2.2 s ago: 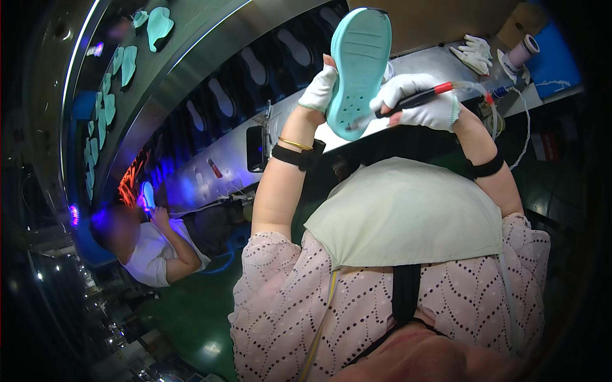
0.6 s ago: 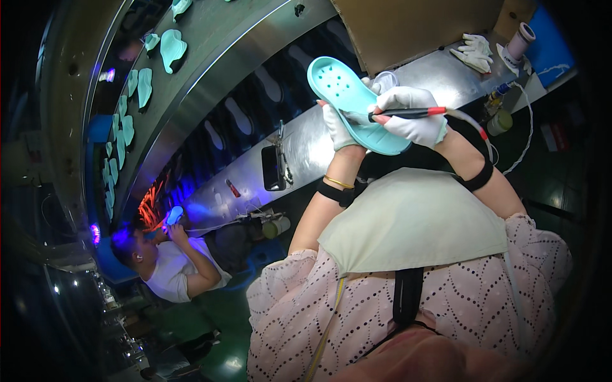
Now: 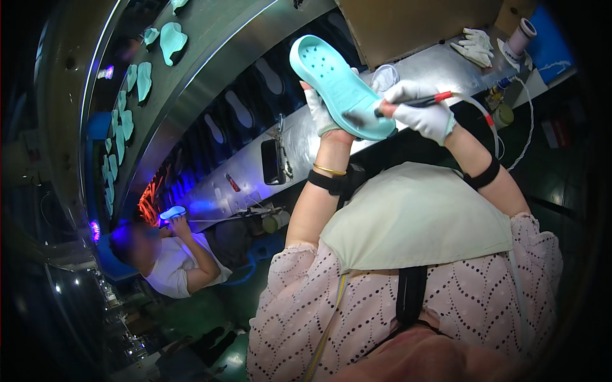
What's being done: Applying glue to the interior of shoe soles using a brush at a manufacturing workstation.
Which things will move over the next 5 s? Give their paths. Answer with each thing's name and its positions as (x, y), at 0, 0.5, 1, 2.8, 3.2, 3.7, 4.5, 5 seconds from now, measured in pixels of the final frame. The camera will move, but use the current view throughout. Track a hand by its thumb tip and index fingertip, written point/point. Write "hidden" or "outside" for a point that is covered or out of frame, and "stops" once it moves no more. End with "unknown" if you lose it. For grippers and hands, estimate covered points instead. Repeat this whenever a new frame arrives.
glue brush with black and red handle: (404, 106) (402, 101) (403, 121) (383, 57) (382, 81) (391, 62) (388, 17) (463, 49)
turquoise shoe sole: (341, 89) (339, 60) (340, 59) (342, 76) (331, 74) (330, 62) (324, 61) outside
left hand: (296, 86)/(337, 65) (302, 82)/(347, 54) (301, 68)/(354, 56) (311, 88)/(356, 70) (296, 83)/(340, 69) (290, 74)/(333, 62) (280, 71)/(327, 58) outside
right hand: (386, 110)/(386, 106) (386, 110)/(386, 101) (388, 126)/(387, 117) (365, 44)/(366, 44) (368, 87)/(369, 72) (372, 66)/(377, 71) (371, 28)/(369, 18) (446, 49)/(451, 36)

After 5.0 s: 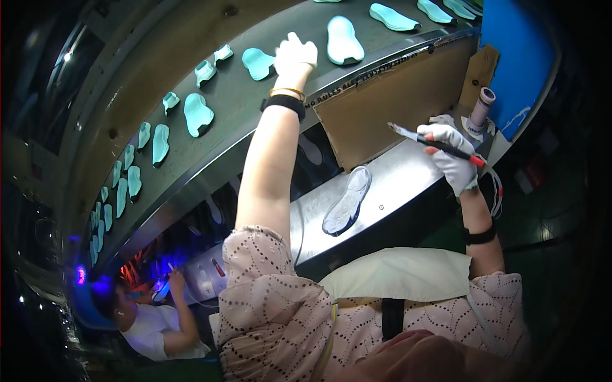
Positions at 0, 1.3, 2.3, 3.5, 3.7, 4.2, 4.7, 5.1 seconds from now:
glue brush with black and red handle: (435, 144) (363, 180) (371, 231) (361, 227) (358, 223) (375, 192) (369, 184) (352, 214)
turquoise shoe sole: (260, 63) (346, 223) (328, 226) (330, 205) (326, 204) (298, 188) (339, 230) (329, 222)
left hand: (298, 47)/(290, 43) (301, 192)/(338, 179) (305, 223)/(348, 210) (311, 179)/(339, 185) (315, 177)/(340, 185) (260, 181)/(291, 166) (305, 204)/(344, 193) (291, 205)/(325, 190)
right hand: (424, 146)/(427, 137) (348, 185)/(348, 176) (361, 233)/(360, 229) (354, 243)/(351, 236) (353, 236)/(352, 230) (360, 211)/(356, 204) (354, 186)/(354, 181) (341, 217)/(340, 211)

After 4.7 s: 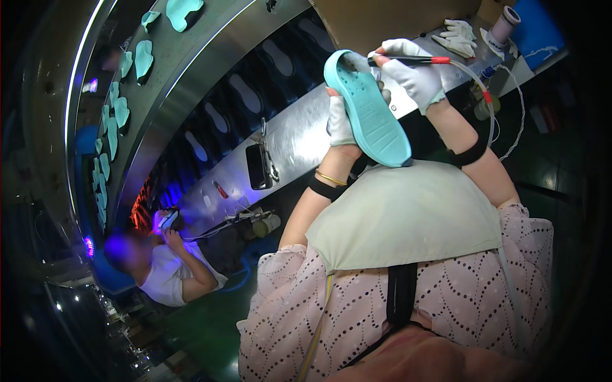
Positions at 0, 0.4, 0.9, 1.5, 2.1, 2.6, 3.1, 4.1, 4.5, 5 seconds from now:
glue brush with black and red handle: (399, 60) (381, 94) (389, 110) (387, 117) (382, 126) (366, 118) (387, 91) (361, 98) (368, 69) (386, 68)
turquoise shoe sole: (368, 111) (353, 104) (335, 101) (330, 70) (319, 64) (350, 80) (348, 84) (322, 74) (326, 78) (325, 69)
left hand: (321, 85)/(367, 75) (303, 89)/(341, 73) (283, 90)/(330, 72) (297, 90)/(339, 63) (281, 76)/(327, 56) (309, 73)/(327, 69) (318, 67)/(344, 71) (292, 92)/(326, 73) (293, 89)/(334, 72) (287, 81)/(325, 68)
right hand: (380, 62)/(380, 56) (368, 97)/(366, 90) (375, 122)/(372, 116) (370, 119)/(369, 111) (365, 131)/(367, 130) (362, 137)/(353, 126) (379, 110)/(372, 99) (343, 94)/(344, 93) (355, 69)/(354, 61) (369, 76)/(374, 76)

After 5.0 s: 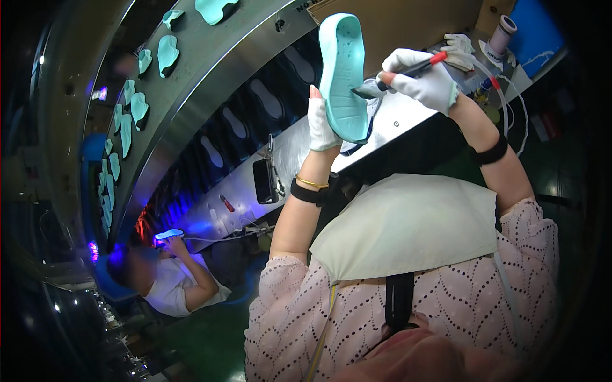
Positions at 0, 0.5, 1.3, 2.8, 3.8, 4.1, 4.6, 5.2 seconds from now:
glue brush with black and red handle: (402, 74) (393, 41) (461, 75) (373, 98) (355, 153) (336, 147) (354, 124) (378, 143)
turquoise shoe sole: (343, 78) (340, 79) outside hidden hidden hidden hidden hidden
turquoise shoe sole: (214, 8) (214, 8) (216, 1) (340, 145) (284, 159) (253, 152) (263, 122) (320, 122)
left hand: (308, 86)/(344, 76) (302, 88)/(348, 74) outside (292, 112)/(336, 95) (284, 167)/(322, 135) (252, 167)/(285, 121) (246, 141)/(288, 90) (297, 99)/(333, 94)
right hand: (386, 82)/(390, 83) (387, 34)/(377, 36) (449, 73)/(447, 61) (358, 110)/(355, 96) (348, 159)/(345, 154) (325, 153)/(325, 150) (343, 133)/(344, 127) (369, 159)/(369, 155)

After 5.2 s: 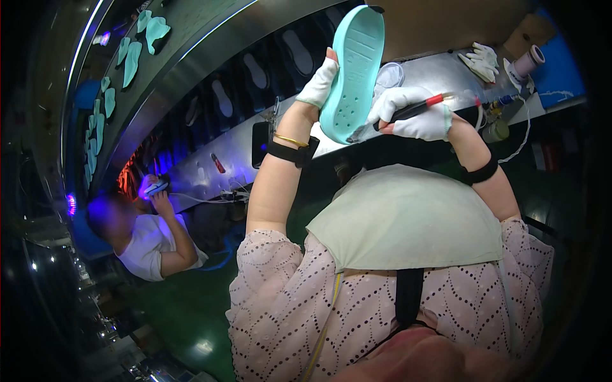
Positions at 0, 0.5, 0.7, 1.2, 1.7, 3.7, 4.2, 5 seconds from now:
glue brush with black and red handle: (400, 115) (411, 101) (437, 82) (422, 58) (414, 105) (418, 108) (424, 82) (423, 52)
turquoise shoe sole: (353, 74) (358, 80) (340, 54) (387, 104) (372, 94) (391, 71) (376, 61) (380, 59)
left hand: (325, 52)/(359, 59) (344, 48)/(364, 65) (296, 46)/(337, 42) (358, 82)/(391, 78) (333, 77)/(365, 68) (353, 51)/(382, 62) (338, 52)/(376, 55) (340, 68)/(380, 57)
right hand: (387, 129)/(389, 124) (399, 114)/(401, 109) (423, 95)/(422, 87) (406, 58)/(408, 53) (401, 108)/(399, 100) (407, 123)/(405, 110) (410, 96)/(408, 89) (404, 48)/(405, 47)

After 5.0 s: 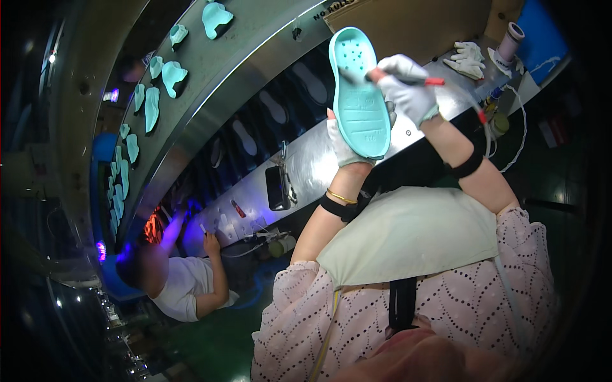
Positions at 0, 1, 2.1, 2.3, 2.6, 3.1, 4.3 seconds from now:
glue brush with black and red handle: (394, 78) (405, 98) (466, 74) (462, 74) (440, 87) (495, 100) (497, 105)
turquoise shoe sole: (360, 94) (342, 90) (258, 11) stops
left hand: (325, 111)/(360, 91) (309, 104)/(343, 92) (236, 31)/(245, 21) (282, 103)/(299, 102) (329, 161)/(336, 165) outside (233, 5)/outside
right hand: (375, 80)/(376, 79) (391, 104)/(390, 100) (480, 69)/(468, 63) (474, 69)/(462, 66) (448, 76)/(436, 77) (507, 97)/(499, 97) (503, 96)/(492, 97)

